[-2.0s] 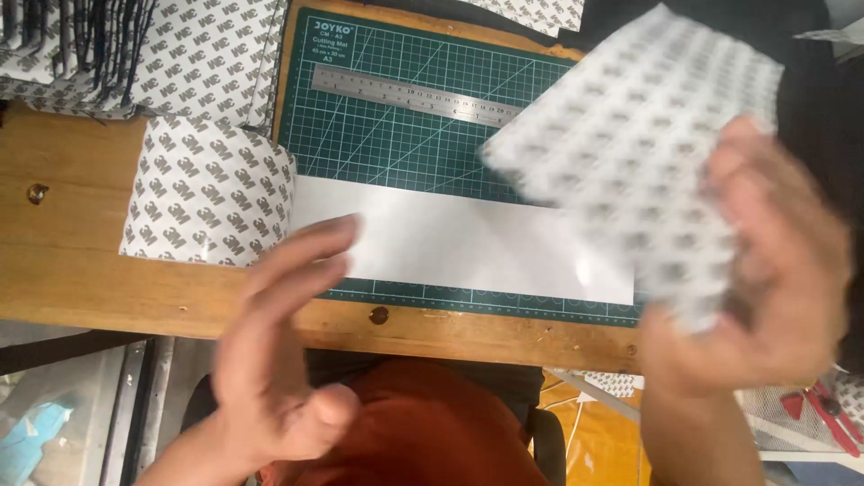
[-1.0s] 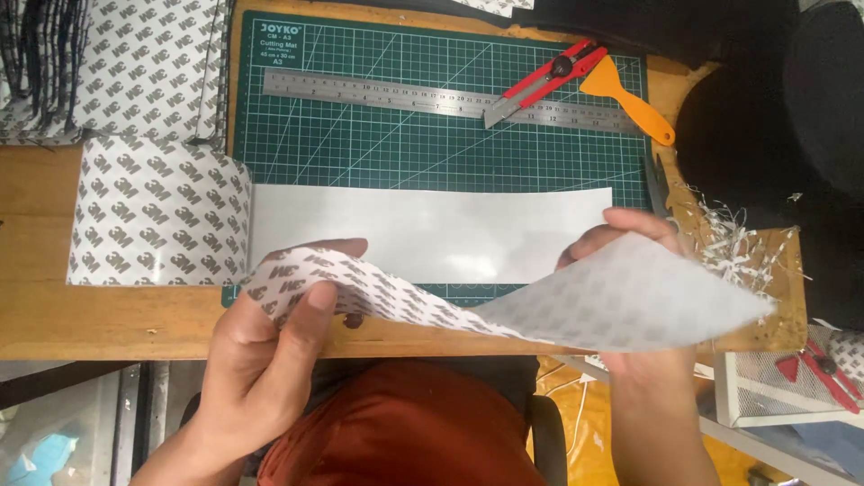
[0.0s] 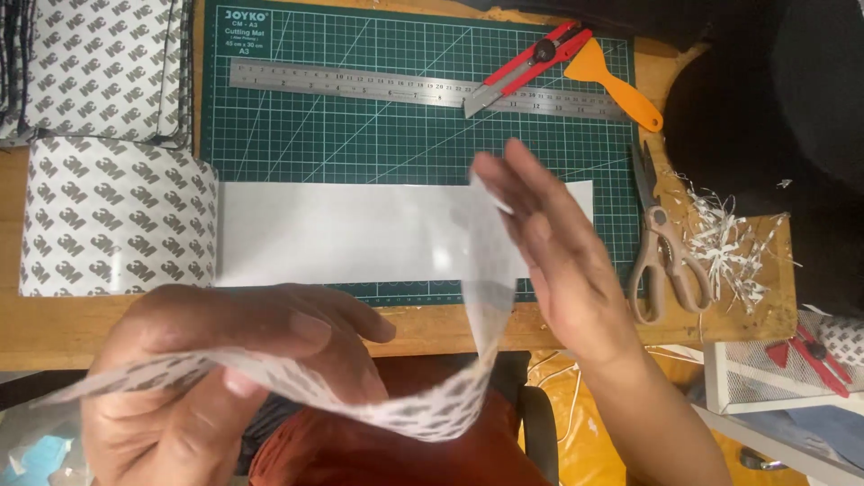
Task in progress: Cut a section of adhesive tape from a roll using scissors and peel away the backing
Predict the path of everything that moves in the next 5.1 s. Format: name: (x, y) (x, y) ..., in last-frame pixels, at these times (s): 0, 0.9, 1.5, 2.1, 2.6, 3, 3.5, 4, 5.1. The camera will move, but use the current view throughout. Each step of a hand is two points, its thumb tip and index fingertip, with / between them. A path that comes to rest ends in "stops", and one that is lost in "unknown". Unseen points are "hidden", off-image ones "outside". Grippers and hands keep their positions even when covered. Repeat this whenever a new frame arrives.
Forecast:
3M-printed backing paper sheet: (419, 412) (441, 223) (460, 222) (499, 242) (490, 231) (445, 229) stops
left hand: (265, 329)/(304, 299) (312, 248)/(271, 286) (322, 272)/(306, 291) (376, 305)/(345, 326) (355, 275)/(347, 268) (311, 262)/(276, 261) (321, 249)/(307, 253) (336, 243)/(319, 243) (345, 243)/(321, 245)
right hand: (538, 225)/(517, 153) (609, 243)/(618, 219) (614, 255)/(608, 237) (635, 261)/(643, 250) (641, 248)/(651, 227) (608, 255)/(611, 245) (594, 254)/(595, 263) (586, 252)/(591, 269) (581, 253)/(587, 265)

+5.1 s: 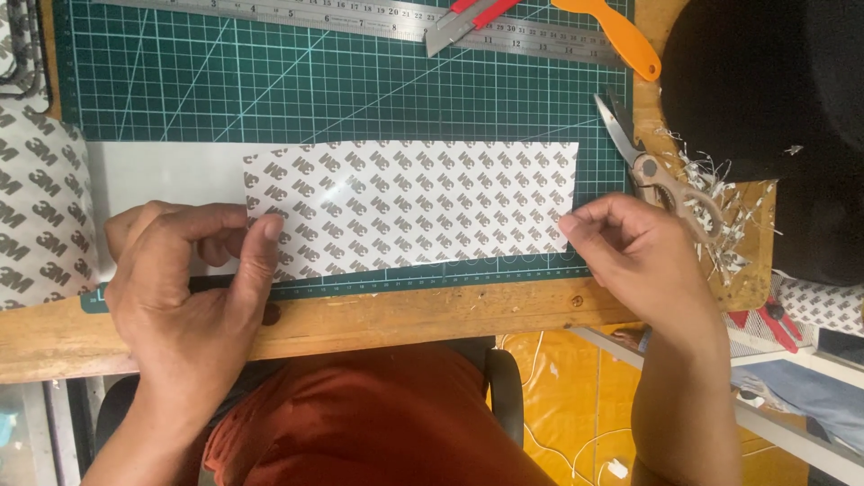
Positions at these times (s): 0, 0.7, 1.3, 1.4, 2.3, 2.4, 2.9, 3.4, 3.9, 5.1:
3M-printed backing paper sheet: (412, 204) (408, 200) (401, 202) (402, 203) (424, 199) (428, 199) (436, 199) (439, 199) (443, 200) (447, 200)
left hand: (277, 223)/(244, 227) (273, 218)/(240, 227) (269, 215)/(237, 229) (269, 216)/(238, 229) (281, 210)/(251, 218) (284, 210)/(253, 218) (291, 209)/(259, 214) (291, 206)/(259, 216) (291, 206)/(258, 216) (284, 203)/(260, 215)
right hand: (563, 226)/(568, 239) (562, 223)/(566, 236) (563, 225)/(566, 237) (564, 226)/(566, 239) (567, 225)/(570, 232) (567, 224)/(569, 230) (569, 222)/(572, 230) (570, 223)/(575, 228) (572, 220)/(578, 229) (579, 221)/(585, 229)

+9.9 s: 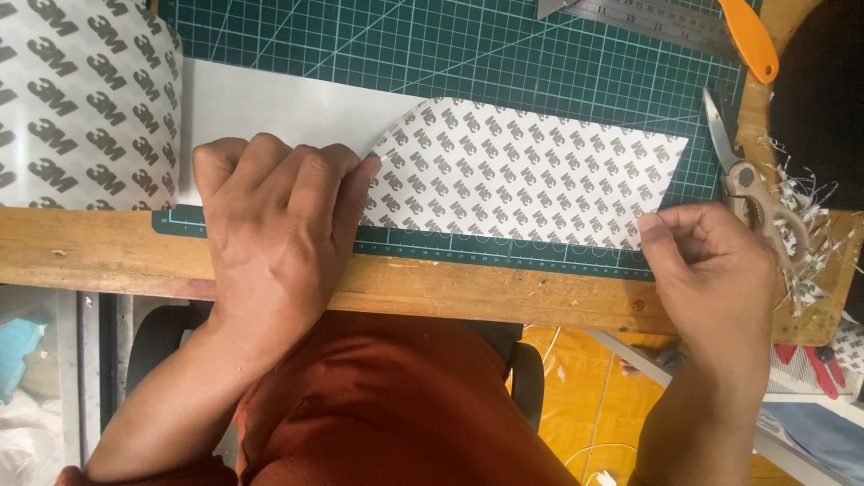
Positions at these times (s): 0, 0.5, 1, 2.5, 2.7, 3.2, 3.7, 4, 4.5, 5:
left hand: (374, 153)/(344, 166) (374, 153)/(346, 166) (374, 154)/(347, 164) (376, 151)/(345, 161) (377, 153)/(338, 149) (374, 148)/(348, 175) (396, 177)/(342, 182) (446, 244)/(442, 148) (506, 301)/(471, 151) (508, 297)/(474, 149)
right hand: (649, 223)/(650, 229) (647, 224)/(649, 228) (651, 222)/(652, 227) (641, 226)/(652, 234) (642, 225)/(669, 223) (680, 221)/(679, 178) (607, 206)/(616, 161) (618, 210)/(626, 168) (645, 209)/(660, 162) (618, 110)/(570, 74)

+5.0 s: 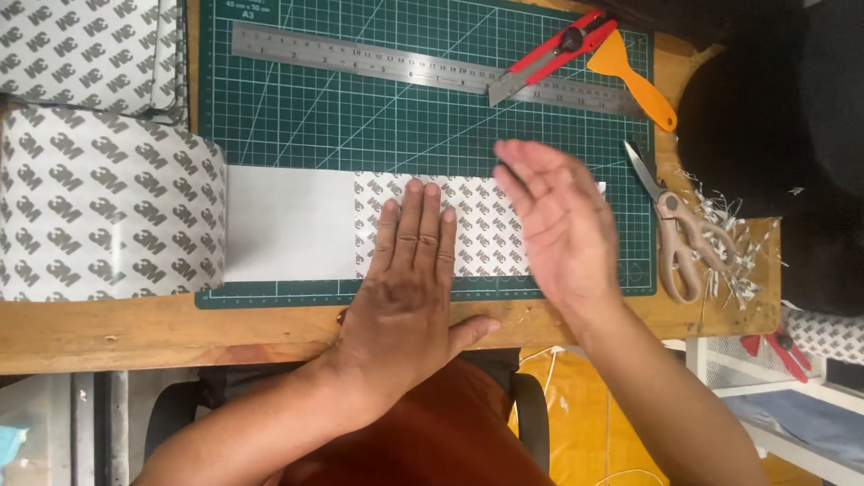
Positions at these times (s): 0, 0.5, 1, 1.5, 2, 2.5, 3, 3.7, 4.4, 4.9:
left hand: (498, 325)/(452, 209) (486, 324)/(437, 207) (475, 321)/(418, 203) (472, 316)/(417, 206) (471, 301)/(412, 204) (477, 298)/(412, 197) (429, 310)/(392, 200) (390, 182)/(359, 169) (408, 176)/(357, 188) (402, 176)/(379, 182)
right hand: (554, 171)/(515, 149) (614, 169)/(581, 151) (646, 175)/(626, 170) (664, 241)/(638, 222) (671, 262)/(694, 238) (553, 283)/(554, 249) (553, 284)/(554, 246) (566, 270)/(566, 250) (665, 264)/(695, 242) (682, 275)/(683, 234)

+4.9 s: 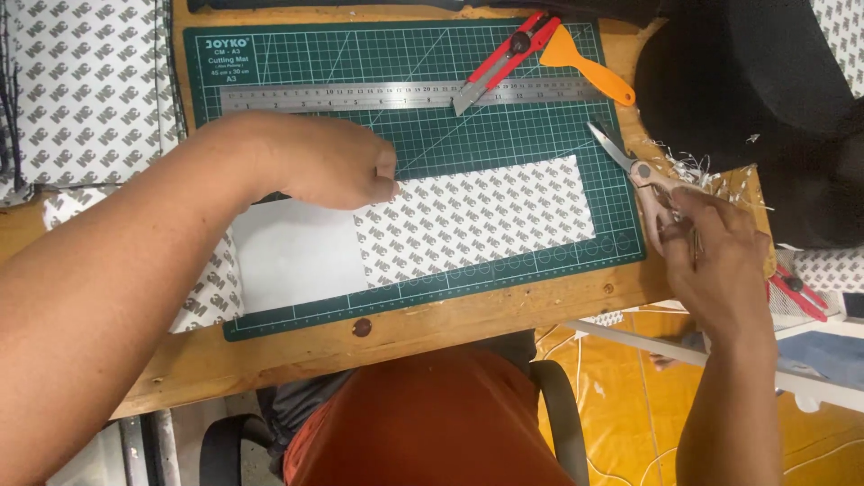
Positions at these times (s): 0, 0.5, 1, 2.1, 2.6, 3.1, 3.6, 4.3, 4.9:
3M-printed backing paper sheet: (475, 219) (473, 218) (474, 217) (463, 219) (449, 222) (445, 222) (449, 221) stops
beige-handled scissors: (653, 182) (648, 190) (692, 194) (451, 395) (364, 382) (356, 364) (357, 354) (345, 354) (345, 350)
left hand: (397, 189)/(378, 199) (394, 187)/(368, 205) (392, 193)/(367, 208) (375, 182)/(368, 203) (369, 181)/(347, 199) (370, 181)/(342, 197) (376, 179)/(346, 199) (381, 175)/(352, 195) (381, 173)/(352, 192)
right hand: (678, 236)/(672, 197) (672, 243)/(664, 182) (675, 238)/(684, 210) (454, 404)/(427, 388) (371, 462)/(360, 360) (362, 446)/(355, 344) (358, 434)/(357, 337) (349, 434)/(348, 324) (348, 431)/(343, 334)

